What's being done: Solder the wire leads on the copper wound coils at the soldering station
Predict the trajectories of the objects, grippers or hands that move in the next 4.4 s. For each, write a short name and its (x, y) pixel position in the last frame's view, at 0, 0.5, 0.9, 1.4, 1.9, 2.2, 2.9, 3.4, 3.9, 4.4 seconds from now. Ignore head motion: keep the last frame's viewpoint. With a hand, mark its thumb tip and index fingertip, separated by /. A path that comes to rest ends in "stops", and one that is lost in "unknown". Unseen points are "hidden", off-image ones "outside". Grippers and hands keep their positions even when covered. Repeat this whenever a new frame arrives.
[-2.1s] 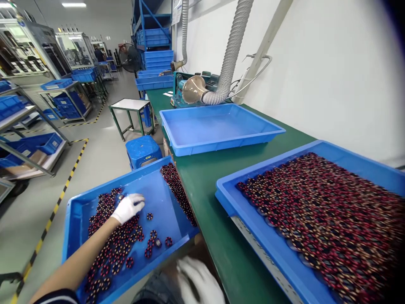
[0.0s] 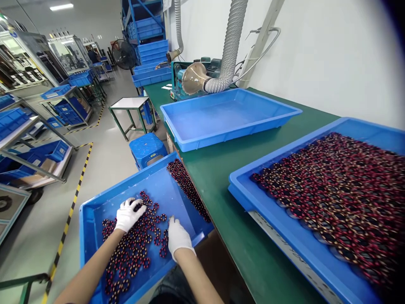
handful of copper wound coils: hidden hidden hidden hidden hidden hidden (148, 204) (144, 203) (143, 201) (140, 197)
left hand: (143, 207)/(139, 202) (132, 202)/(134, 189) (137, 220)/(147, 193) (145, 222)/(154, 200) (150, 218)/(157, 204) (150, 221)/(156, 205) (155, 211)/(156, 201) (149, 212)/(151, 202) (150, 205)/(150, 198) (147, 199)/(146, 190)
right hand: (177, 232)/(173, 216) (171, 227)/(171, 218) (173, 217)/(173, 213) (167, 240)/(158, 211) (164, 238)/(158, 203) (164, 237)/(159, 204) (157, 222)/(160, 203) (154, 219)/(159, 201) (154, 220)/(158, 203) (156, 215)/(158, 204)

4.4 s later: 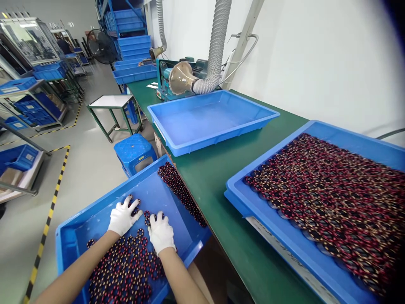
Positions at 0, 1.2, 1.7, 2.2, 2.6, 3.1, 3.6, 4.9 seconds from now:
handful of copper wound coils: (153, 220) outside hidden hidden hidden hidden hidden hidden
handful of copper wound coils: (131, 209) hidden hidden outside outside hidden hidden hidden
right hand: (150, 228)/(151, 215) outside unknown

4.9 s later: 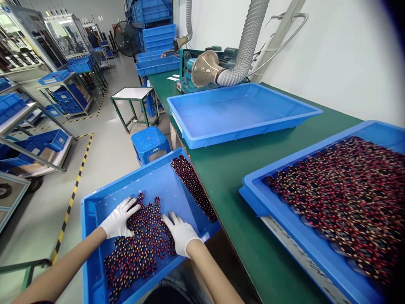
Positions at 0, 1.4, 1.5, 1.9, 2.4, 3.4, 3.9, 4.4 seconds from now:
handful of copper wound coils: hidden (133, 217) (133, 214) (129, 212) (152, 227) hidden hidden hidden
handful of copper wound coils: hidden (158, 220) (159, 218) (159, 220) (186, 226) hidden hidden hidden
left hand: (135, 234)/(139, 205) (140, 217)/(141, 209) (140, 217)/(140, 209) (135, 210)/(133, 205) (155, 239)/(156, 210) unknown
right hand: (177, 251)/(162, 215) (152, 234)/(155, 214) (154, 231)/(155, 217) (153, 234)/(155, 219) (184, 234)/(184, 220) unknown

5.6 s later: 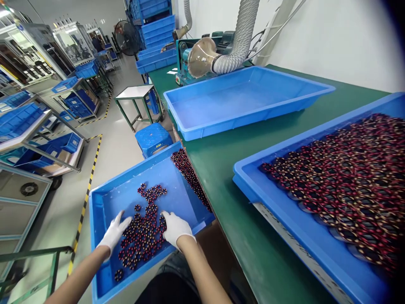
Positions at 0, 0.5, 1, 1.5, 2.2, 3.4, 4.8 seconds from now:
handful of copper wound coils: hidden hidden hidden (162, 221) (162, 225) (162, 220) (176, 210)
handful of copper wound coils: hidden hidden hidden (138, 230) (136, 231) (134, 225) (134, 217)
left hand: (130, 218)/(125, 213) (136, 247)/(129, 237) (129, 248)/(123, 222) (144, 233)/(140, 217) (141, 232)/(142, 222) (143, 226)/(139, 218) (142, 218)/(139, 214)
right hand: (167, 233)/(162, 214) (166, 236)/(165, 218) (177, 238)/(167, 209) (166, 237)/(157, 212) (162, 245)/(157, 219) (159, 237)/(159, 214) (176, 204)/(176, 201)

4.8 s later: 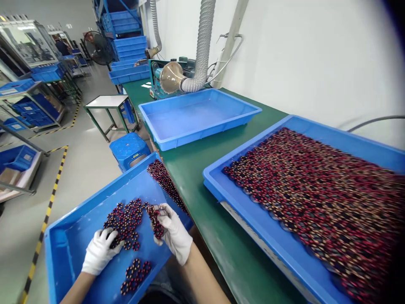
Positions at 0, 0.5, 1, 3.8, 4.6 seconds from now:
handful of copper wound coils: (157, 221) outside outside hidden hidden
handful of copper wound coils: (111, 239) (161, 279) outside hidden hidden
cluster of copper wound coils: (128, 218) (128, 218) hidden (140, 227) (131, 239)
right hand: (157, 215)/(156, 212) outside outside (174, 266)/(166, 255) (144, 254)/(137, 228)

